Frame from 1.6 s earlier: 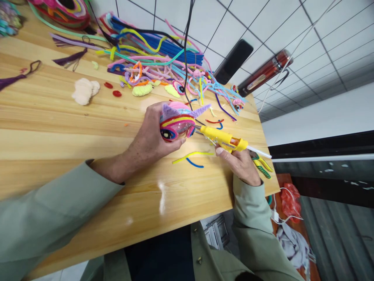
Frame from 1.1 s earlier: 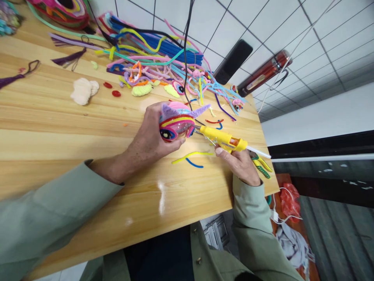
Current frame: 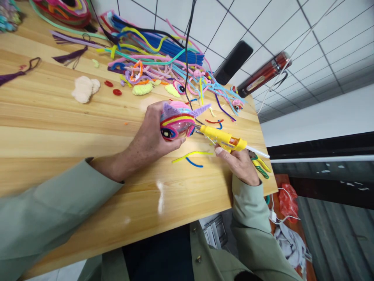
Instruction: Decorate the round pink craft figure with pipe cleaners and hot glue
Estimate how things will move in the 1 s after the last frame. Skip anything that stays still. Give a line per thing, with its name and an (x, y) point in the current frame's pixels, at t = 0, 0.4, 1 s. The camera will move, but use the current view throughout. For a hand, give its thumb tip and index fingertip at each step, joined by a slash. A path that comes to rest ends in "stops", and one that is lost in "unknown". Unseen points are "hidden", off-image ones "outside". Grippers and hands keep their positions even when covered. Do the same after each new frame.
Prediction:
yellow hot glue gun: (225, 140) (226, 139) (256, 120)
right hand: (213, 147)/(212, 148) (213, 148)/(212, 149) (258, 120)/(245, 123)

